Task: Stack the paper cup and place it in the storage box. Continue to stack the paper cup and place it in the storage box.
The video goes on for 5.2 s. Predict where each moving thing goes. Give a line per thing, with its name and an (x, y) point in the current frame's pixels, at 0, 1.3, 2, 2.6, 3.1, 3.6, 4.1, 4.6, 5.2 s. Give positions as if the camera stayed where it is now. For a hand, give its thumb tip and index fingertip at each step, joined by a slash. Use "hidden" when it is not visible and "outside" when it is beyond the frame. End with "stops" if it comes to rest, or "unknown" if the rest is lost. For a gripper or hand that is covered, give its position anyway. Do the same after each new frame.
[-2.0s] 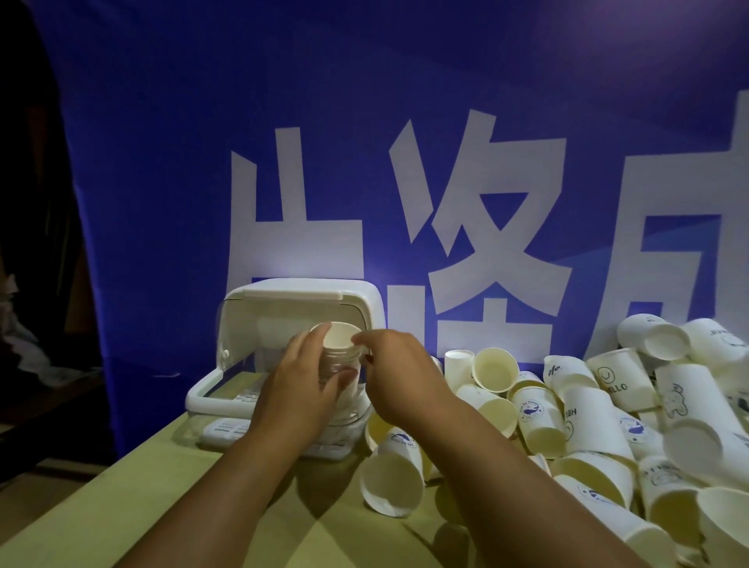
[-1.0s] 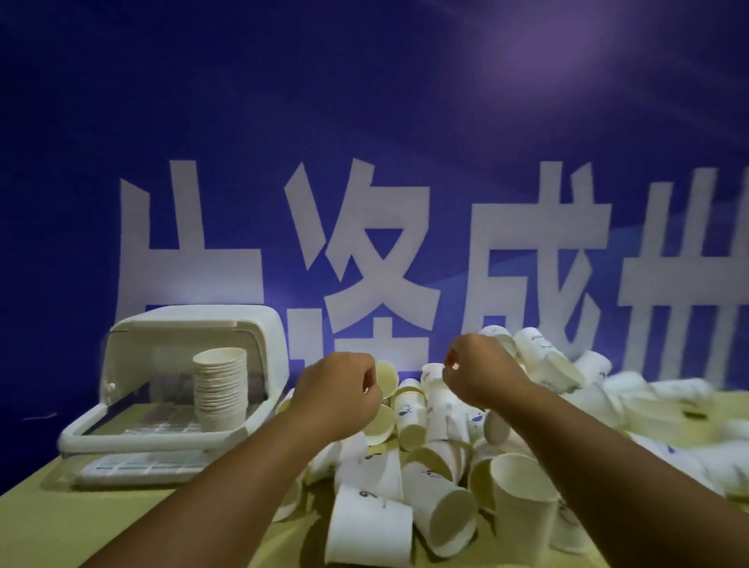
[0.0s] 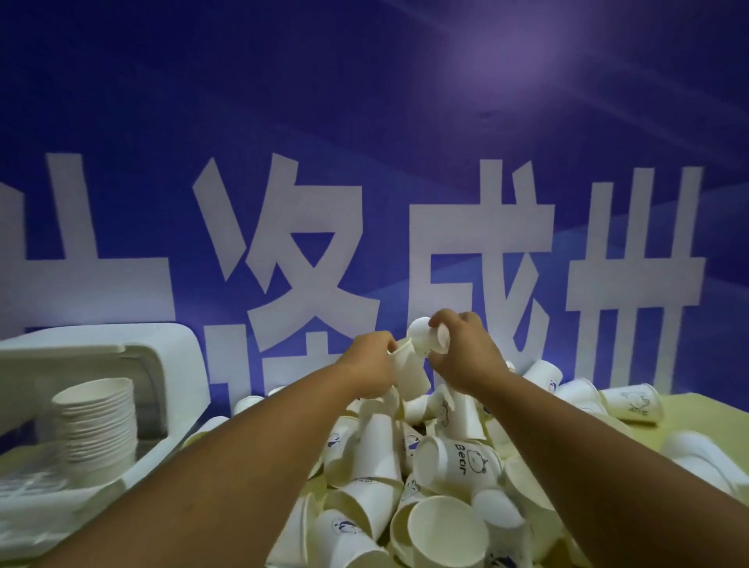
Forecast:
tall stack of paper cups: (96, 431) (96, 431) (96, 431) (78, 448) (94, 434) (44, 423) (25, 423) (23, 417) (23, 417)
HELLO smiley paper cup: (407, 368) (29, 361) (29, 411) hidden hidden hidden hidden hidden hidden
white printed paper cup: (428, 336) (180, 346) (138, 355) (86, 384) (96, 398) hidden hidden hidden hidden
left hand: (392, 365)/(396, 351) (42, 424)/(48, 381) (87, 437)/(53, 415) (103, 442)/(10, 371) (92, 447)/(49, 375) (31, 441)/(13, 381) outside (11, 405)/(4, 407) (210, 465)/(201, 469)
right hand: (430, 358)/(431, 319) (131, 375)/(165, 344) (97, 379)/(150, 340) (51, 403)/(83, 374) (65, 409)/(121, 363) (17, 415)/(46, 386) (27, 394)/(57, 382) (49, 405)/(56, 398) (277, 421)/(279, 419)

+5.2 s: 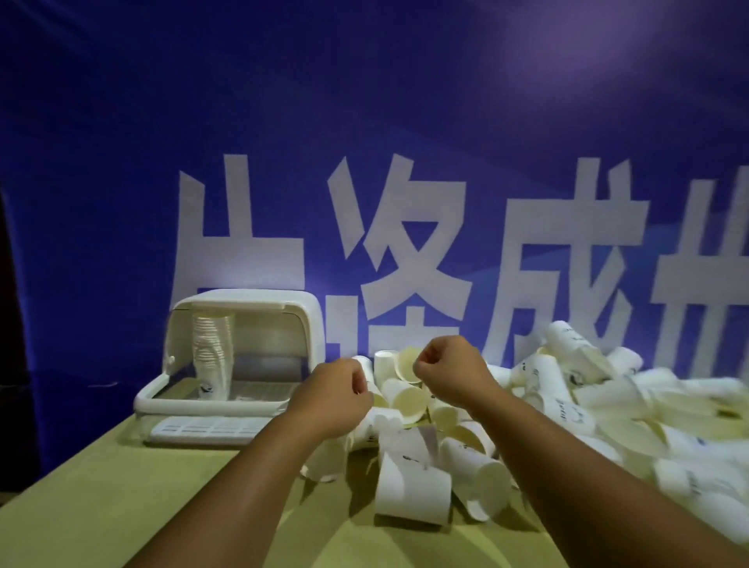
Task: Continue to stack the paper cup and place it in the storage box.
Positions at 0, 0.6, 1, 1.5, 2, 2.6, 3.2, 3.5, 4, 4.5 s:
elephant print paper cup: (374, 429) (386, 422) (387, 402) (349, 342) (271, 369) (271, 395) (274, 401) (274, 401) hidden hidden
HELLO smiley paper cup: hidden (472, 368) (451, 377) (419, 346) (349, 342) (304, 335) (273, 345) (272, 362) (277, 386) (274, 386)
blue whale paper cup: (324, 460) (324, 460) (324, 460) (324, 460) (324, 460) (324, 460) (324, 460) (324, 460) (324, 460) (329, 446)
left hand: (371, 391)/(366, 393) (381, 412)/(377, 391) (373, 398)/(371, 372) (336, 351)/(342, 344) (264, 368)/(266, 371) (267, 374)/(268, 355) (266, 359)/(259, 327) (258, 365)/(253, 334) (278, 386)/(277, 365) (319, 438)/(312, 431)
right hand: (417, 366)/(418, 365) (449, 408)/(458, 366) (432, 389)/(452, 341) (401, 356)/(422, 306) (344, 351)/(370, 319) (295, 356)/(321, 315) (288, 346)/(294, 315) (290, 364)/(284, 339) (315, 388)/(303, 367) (332, 402)/(335, 393)

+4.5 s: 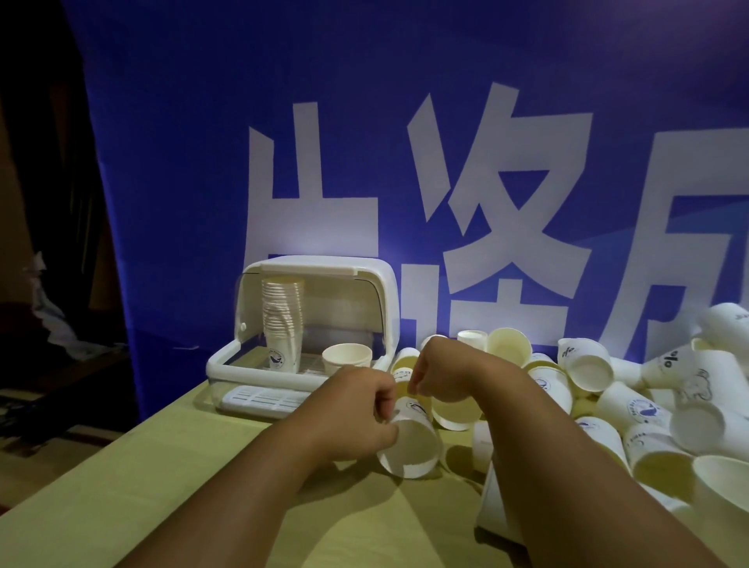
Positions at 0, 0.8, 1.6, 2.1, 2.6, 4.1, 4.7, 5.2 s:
blue whale paper cup: (408, 438) (344, 304) (351, 361) hidden hidden hidden hidden hidden
bear print paper cup: (408, 388) (405, 310) (370, 300) (349, 346) hidden hidden hidden hidden
bear print paper cup: (409, 373) (409, 373) (409, 373) (409, 373) (409, 373) (334, 307) (350, 351) hidden
blue whale paper cup: (455, 410) (455, 410) (455, 410) (455, 410) (455, 410) (398, 289) (370, 289) (345, 329)
left hand: (399, 428)/(390, 420) (303, 323)/(314, 298) (346, 349)/(344, 346) (338, 342)/(337, 319) (377, 359)/(378, 342) (313, 317)/(315, 320) (355, 357)/(340, 329) (352, 357)/(336, 300)
right hand: (411, 386)/(414, 376) (423, 315)/(427, 301) (388, 305)/(389, 289) (364, 365)/(362, 334) (424, 357)/(431, 345) (434, 311)/(424, 291) (395, 292)/(393, 289) (358, 344)/(356, 315)

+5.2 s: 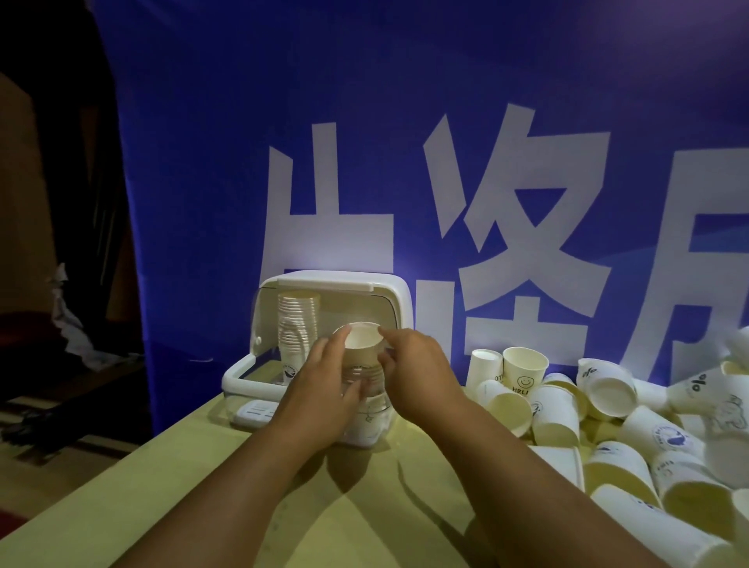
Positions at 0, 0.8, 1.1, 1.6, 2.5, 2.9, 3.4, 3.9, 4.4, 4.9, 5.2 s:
blue whale paper cup: (439, 383) (439, 383) (438, 369) (452, 389) (333, 317) (358, 341) hidden hidden hidden hidden hidden
blue whale paper cup: (503, 408) (503, 408) (512, 409) (516, 393) (395, 306) (405, 283) (375, 328) (365, 359) hidden hidden hidden
percent sign paper cup: (520, 465) (520, 465) (520, 465) (520, 465) (520, 465) (520, 465) (520, 465) (520, 465) (520, 465) (516, 461) (477, 451)
percent sign paper cup: (536, 529) (536, 529) (536, 529) (536, 529) (536, 529) (536, 529) (536, 529) (536, 529) (536, 529) (561, 543) (550, 525)
left hand: (368, 373)/(353, 316) (451, 410)/(450, 364) (469, 434)/(464, 379) (462, 401)/(456, 377) (347, 334)/(328, 317) (355, 347)/(351, 346) (384, 375)/(336, 307) (378, 372)/(359, 334) (464, 408)/(454, 369) (524, 493)/(532, 429) (490, 495)/(489, 406)
right hand: (374, 360)/(372, 331) (506, 389)/(504, 375) (501, 400)/(513, 393) (494, 369)/(507, 363) (408, 310)/(405, 302) (419, 294)/(417, 285) (397, 335)/(388, 318) (378, 376)/(373, 351) (472, 374)/(476, 366) (540, 516)/(559, 483) (526, 529)/(516, 461)

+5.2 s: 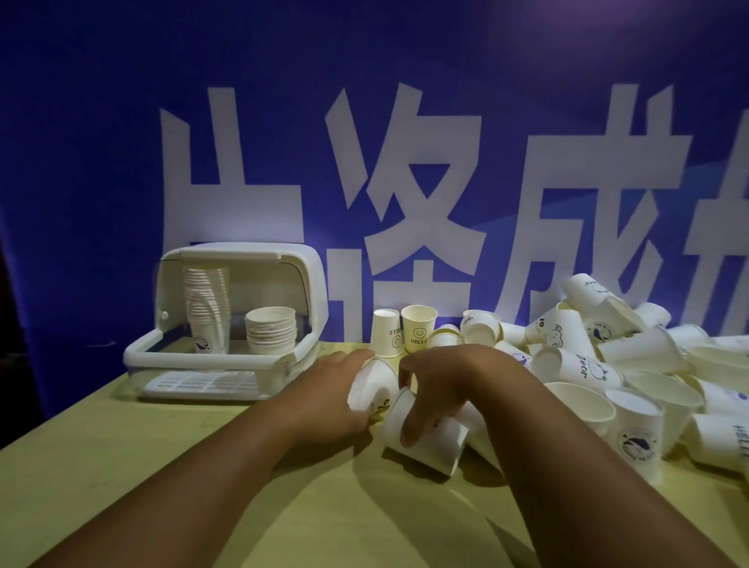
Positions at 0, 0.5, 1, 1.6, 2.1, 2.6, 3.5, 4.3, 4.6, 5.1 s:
percent sign paper cup: (373, 388) (302, 311) (252, 278) (273, 318) hidden hidden hidden hidden hidden hidden
percent sign paper cup: (426, 433) (359, 293) (326, 245) (282, 274) (271, 313) hidden hidden hidden hidden hidden
blue whale paper cup: (477, 431) (477, 431) (477, 431) (477, 431) (477, 431) (481, 433) (487, 436) (299, 287) (242, 263) (262, 312)
blue whale paper cup: (470, 382) (470, 382) (470, 382) (470, 382) (470, 382) (470, 382) (492, 391) (384, 301) (326, 251) (306, 256)
left hand: (380, 418)/(381, 349) (319, 328)/(299, 260) (245, 289)/(248, 294) (288, 328)/(247, 276) (281, 326)/(263, 291) (325, 336)/(318, 314) (468, 452)/(481, 399) (314, 315)/(287, 276) (247, 284)/(244, 287) (272, 308)/(263, 304)
right hand: (400, 434)/(401, 389) (344, 290)/(369, 281) (335, 257)/(335, 246) (290, 282)/(288, 275) (288, 333)/(276, 301) (331, 302)/(328, 295) (470, 386)/(475, 357) (414, 309)/(410, 290) (345, 270)/(351, 261) (333, 260)/(331, 253)

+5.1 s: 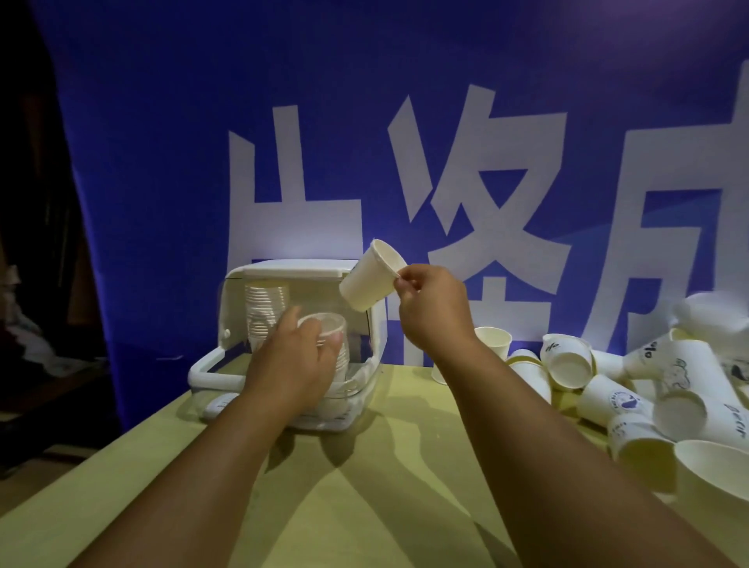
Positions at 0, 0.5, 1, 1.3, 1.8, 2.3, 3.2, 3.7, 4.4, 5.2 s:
blue whale paper cup: (372, 275) (337, 319) (333, 330) hidden hidden hidden hidden hidden hidden hidden
HELLO smiley paper cup: (454, 357) (454, 357) (454, 357) (454, 357) (460, 356) (458, 349) (303, 279) (322, 326) hidden hidden
blue whale paper cup: (530, 381) (530, 381) (530, 381) (531, 387) (531, 397) (498, 375) (380, 270) (365, 265) (331, 323) hidden
left hand: (333, 331)/(323, 326) (354, 353)/(316, 276) (347, 346)/(329, 309) (433, 390)/(435, 359) (460, 380)/(459, 330) (464, 361)/(448, 330) (301, 301)/(291, 301) (327, 321)/(319, 321) (338, 334)/(316, 296) (430, 379)/(447, 344)
right hand: (400, 279)/(397, 270) (359, 329)/(351, 303) (377, 340)/(373, 315) (483, 374)/(498, 343) (503, 395)/(514, 371) (491, 369)/(510, 347) (393, 265)/(397, 263) (380, 268)/(381, 266) (351, 337)/(347, 307) (494, 392)/(499, 376)

